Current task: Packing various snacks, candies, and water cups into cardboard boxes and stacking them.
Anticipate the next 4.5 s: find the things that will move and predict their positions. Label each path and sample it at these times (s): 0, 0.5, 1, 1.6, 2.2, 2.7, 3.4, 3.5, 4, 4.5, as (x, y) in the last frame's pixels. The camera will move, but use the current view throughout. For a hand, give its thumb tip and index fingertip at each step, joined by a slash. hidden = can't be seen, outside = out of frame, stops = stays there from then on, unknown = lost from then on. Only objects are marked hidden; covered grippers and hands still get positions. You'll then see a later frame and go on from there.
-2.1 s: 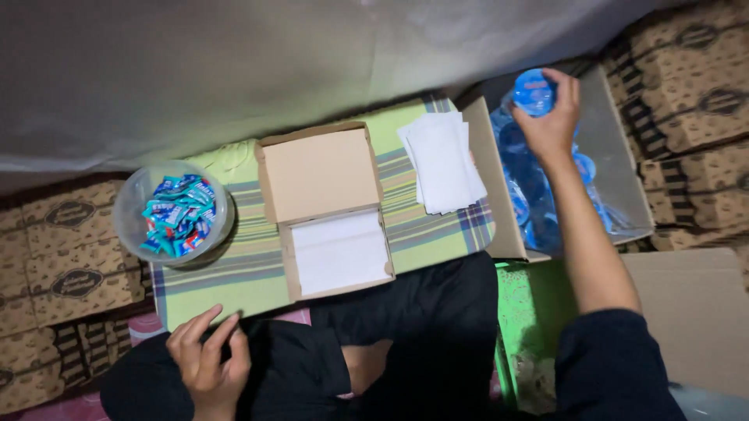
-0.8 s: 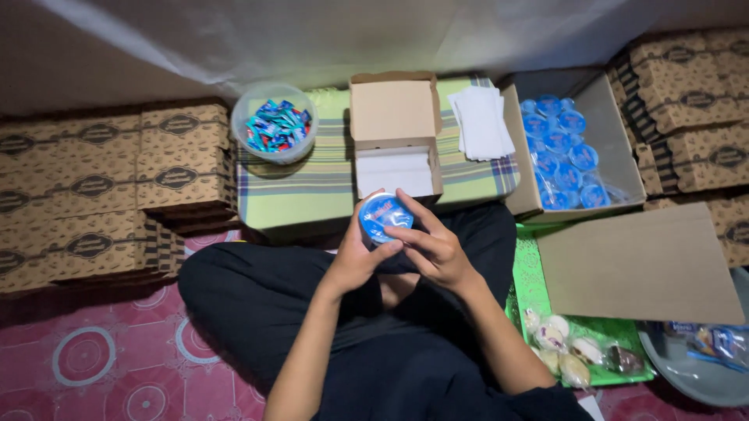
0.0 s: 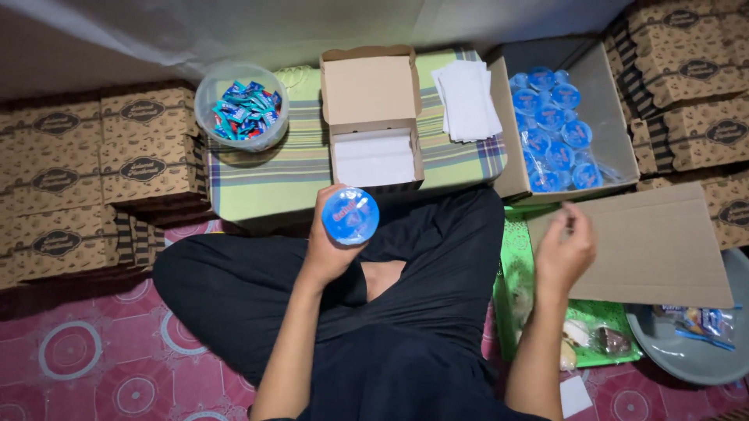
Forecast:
water cup with blue lid: (350, 216) (364, 213) (364, 156) (356, 167) stops
thin clear wrapped straw: hidden hidden hidden hidden hidden hidden hidden hidden (609, 146) (549, 112)
left hand: (374, 237)/(347, 188) (378, 240)/(357, 203) (345, 196)/(323, 167) (353, 197)/(333, 160) (355, 198)/(330, 161) (353, 200)/(332, 163) (352, 197)/(335, 166) stops
right hand: (562, 218)/(564, 205) (383, 222)/(374, 217) (380, 138)/(375, 133) (367, 152)/(363, 146) (364, 154)/(359, 139) (401, 161)/(395, 153) (614, 161)/(611, 160) (607, 161)/(607, 162) (616, 150)/(617, 151) (548, 111)/(551, 103)

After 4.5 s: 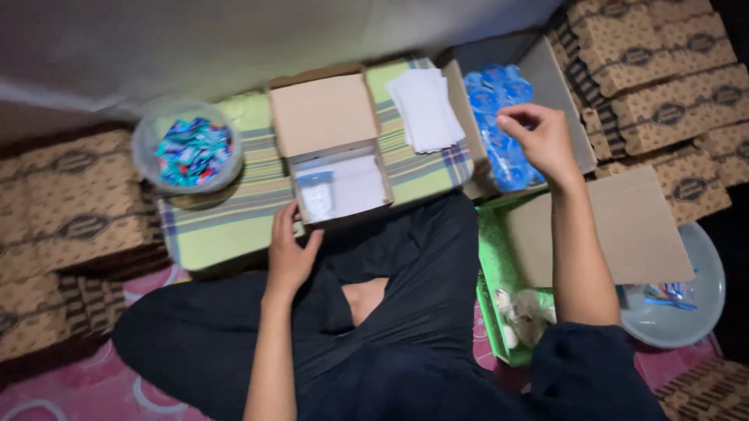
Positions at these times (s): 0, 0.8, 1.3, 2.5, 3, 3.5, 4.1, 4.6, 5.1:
thin clear wrapped straw: (501, 124) (329, 159) (334, 163) (349, 163) (349, 163) (349, 163) hidden hidden hidden
small blue-green wrapped candy: hidden hidden hidden hidden hidden (232, 146) (299, 151) (312, 153) (309, 171)
left hand: (320, 233)/(296, 202) (314, 231)/(295, 199) (315, 231)/(296, 198) (200, 149)/(175, 146) (190, 155)/(184, 151) (218, 160)/(220, 146) (283, 156)/(290, 145) (282, 168)/(286, 152) (288, 198)/(289, 180)
right hand: (500, 123)/(501, 114) (337, 157)/(334, 161) (348, 159)/(340, 163) (424, 202)/(421, 199) (424, 207)/(422, 202) (406, 198)/(405, 195) (317, 160)/(310, 153) (332, 152)/(323, 151) (324, 166)/(323, 178)

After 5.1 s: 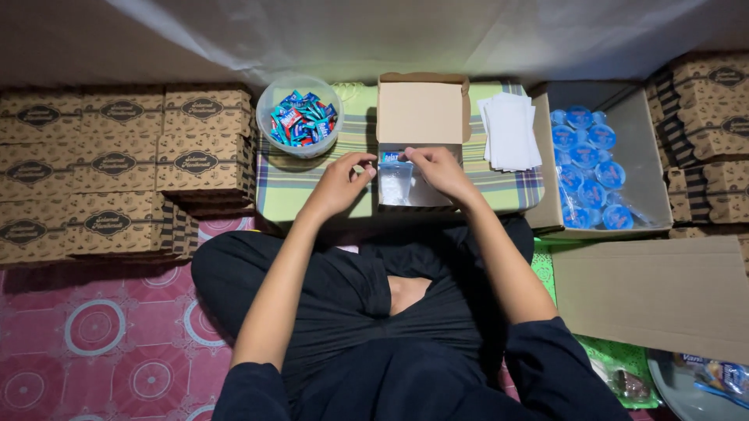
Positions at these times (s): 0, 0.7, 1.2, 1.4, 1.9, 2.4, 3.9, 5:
wrapped white and purple cake: hidden hidden hidden hidden hidden hidden (534, 249) (414, 208)
left hand: (371, 173)/(375, 158) (373, 191)/(377, 176) (369, 191)/(373, 180) (368, 189)/(371, 180) (380, 197)/(377, 180) (378, 198)/(374, 183) (375, 191)/(370, 177) (401, 228)/(395, 188)
right hand: (409, 154)/(404, 165) (402, 145)/(404, 164) (457, 162)/(449, 158) (489, 174)/(481, 171) (465, 194)/(462, 184) (588, 272)/(585, 269) (542, 269)/(551, 253) (423, 234)/(431, 190)

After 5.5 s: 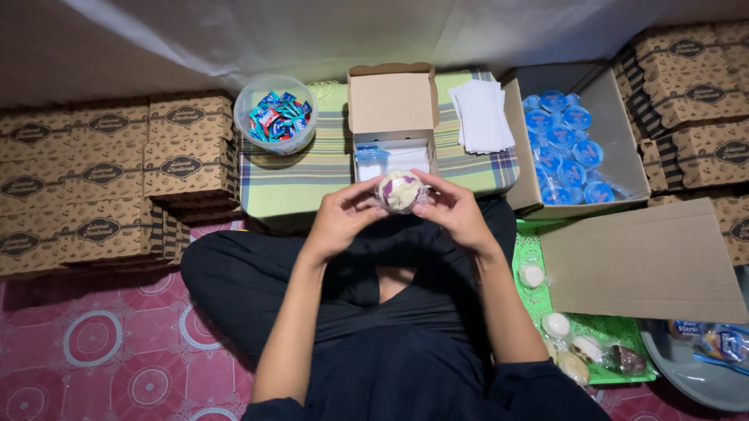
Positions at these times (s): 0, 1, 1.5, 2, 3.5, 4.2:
wrapped white and purple cake: (400, 191) (404, 178) (404, 182) (404, 182) (405, 173) (405, 173)
blue vanilla bread packet: hidden hidden hidden hidden (748, 326) outside
left hand: (386, 214)/(381, 177) (389, 189)/(390, 168) (393, 179)/(394, 170) (397, 174)/(391, 170) (406, 182)/(412, 168) (395, 212)/(397, 193)
right hand: (412, 210)/(416, 170) (419, 192)/(422, 169) (418, 194)/(424, 172) (432, 178)/(427, 160) (702, 332)/(739, 340) (733, 296)/outside

